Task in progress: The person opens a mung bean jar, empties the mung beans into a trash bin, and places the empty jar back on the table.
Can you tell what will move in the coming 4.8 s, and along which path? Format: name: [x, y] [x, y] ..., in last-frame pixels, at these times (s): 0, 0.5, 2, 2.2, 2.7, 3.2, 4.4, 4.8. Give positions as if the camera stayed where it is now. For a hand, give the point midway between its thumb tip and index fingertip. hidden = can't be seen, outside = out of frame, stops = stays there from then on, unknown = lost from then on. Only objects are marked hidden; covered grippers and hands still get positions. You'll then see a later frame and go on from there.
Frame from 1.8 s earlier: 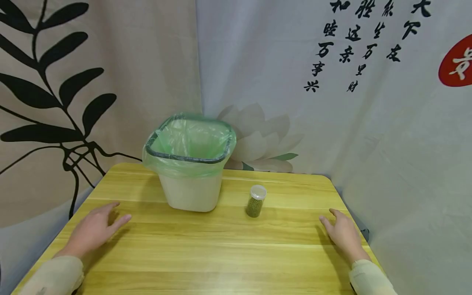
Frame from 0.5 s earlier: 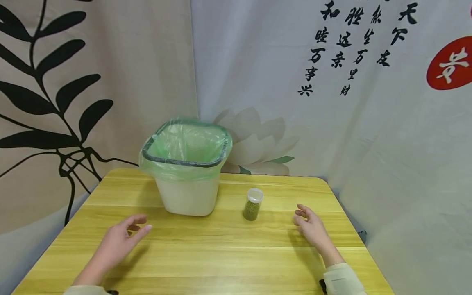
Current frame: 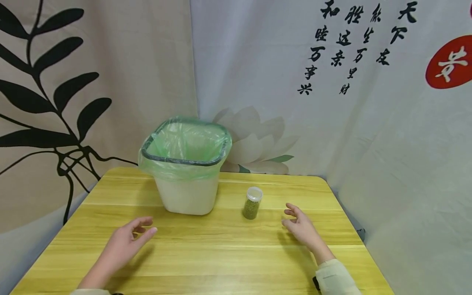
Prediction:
clear jar of mung beans: [251, 205] [251, 205] [253, 203] [253, 203] [258, 201] [264, 194] [269, 198] [262, 205]
translucent plastic jar lid: [254, 193] [254, 193] [255, 194] [254, 194] [259, 192] [265, 184] [267, 180] [258, 187]
left hand: [152, 222] [154, 226] [159, 228] [160, 228] [164, 228] [167, 228] [174, 228] [177, 229]
right hand: [280, 211] [268, 215] [242, 207] [242, 206] [248, 204] [255, 194] [261, 193] [253, 201]

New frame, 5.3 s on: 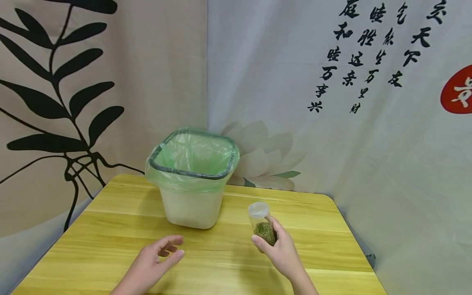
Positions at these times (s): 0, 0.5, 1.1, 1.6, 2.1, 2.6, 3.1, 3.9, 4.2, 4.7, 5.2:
clear jar of mung beans: [263, 228] [257, 232] [251, 237] [249, 240] [244, 249] [239, 254] stops
translucent plastic jar lid: [258, 210] [251, 215] [243, 222] [240, 224] [233, 234] [228, 240] [226, 243] stops
left hand: [181, 244] [184, 245] [186, 246] [188, 247] [193, 245] [206, 234] [222, 235] [228, 248] stops
right hand: [253, 223] [248, 229] [242, 234] [239, 237] [233, 247] [229, 252] [228, 255] stops

